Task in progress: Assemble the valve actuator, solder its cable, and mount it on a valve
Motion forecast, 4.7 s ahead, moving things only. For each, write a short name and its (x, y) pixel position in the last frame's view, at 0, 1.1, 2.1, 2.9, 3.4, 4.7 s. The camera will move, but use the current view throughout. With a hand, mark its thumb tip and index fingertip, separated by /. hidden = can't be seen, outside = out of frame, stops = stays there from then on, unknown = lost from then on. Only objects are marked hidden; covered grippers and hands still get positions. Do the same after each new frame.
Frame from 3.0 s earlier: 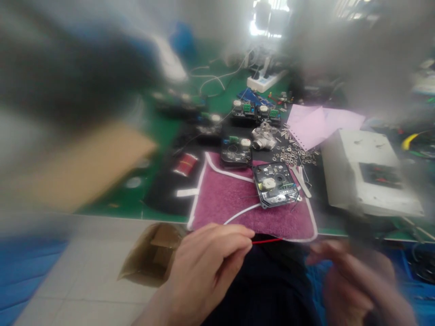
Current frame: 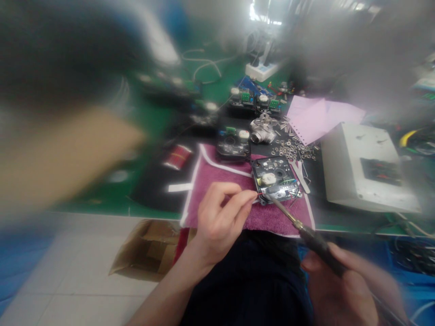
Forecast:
black-handled soldering iron: (319, 246) (301, 164) (299, 173) (300, 175) (328, 175) (321, 176)
white cable with colored wire ends: hidden (246, 204) (236, 196) (203, 233) (202, 234) (200, 235)
left hand: (247, 201)/(253, 193) (236, 191)/(236, 184) (230, 188)/(229, 176) (265, 192)/(272, 189) (265, 188)/(269, 182) (267, 189)/(272, 182)
right hand: (344, 271)/(339, 250) (267, 206)/(289, 161) (255, 202)/(292, 163) (262, 203)/(292, 165) (288, 223)/(312, 193) (276, 222)/(303, 187)

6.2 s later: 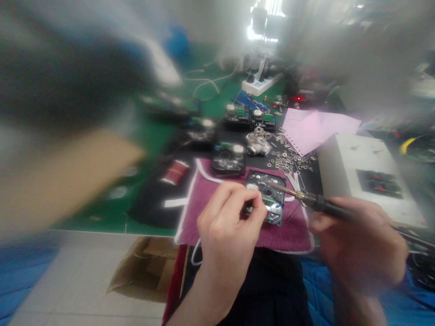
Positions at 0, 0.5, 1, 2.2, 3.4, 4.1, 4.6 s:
black-handled soldering iron: (328, 207) (329, 208) (327, 208) hidden (296, 187) (298, 186) (343, 181)
white cable with colored wire ends: (193, 254) (193, 253) (195, 252) (196, 253) (218, 218) (191, 257) (185, 261)
left hand: (256, 196)/(261, 199) (257, 197)/(263, 199) (258, 197)/(264, 200) (259, 198)/(266, 200) (231, 206)/(226, 194) (258, 212)/(266, 208) (258, 204)/(257, 200)
right hand: (336, 211)/(322, 197) (367, 212)/(328, 200) (319, 209)/(320, 191) unknown

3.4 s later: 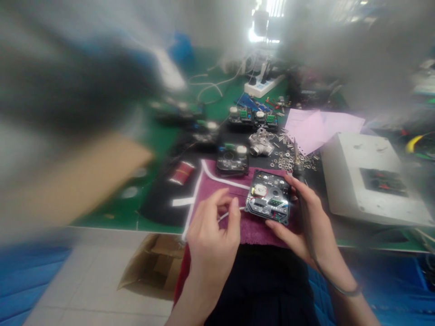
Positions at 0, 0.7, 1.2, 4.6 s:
black-handled soldering iron: (300, 186) (301, 185) (345, 179) (349, 193)
white cable with colored wire ends: (224, 216) (200, 250) (194, 254) (187, 256)
left hand: (236, 205)/(232, 192) (262, 209)/(270, 205) (262, 203)/(261, 198) (258, 197)/(259, 204)
right hand: (270, 220)/(293, 180) (271, 219)/(293, 182) (305, 229)/(328, 195) (365, 234)/(333, 197)

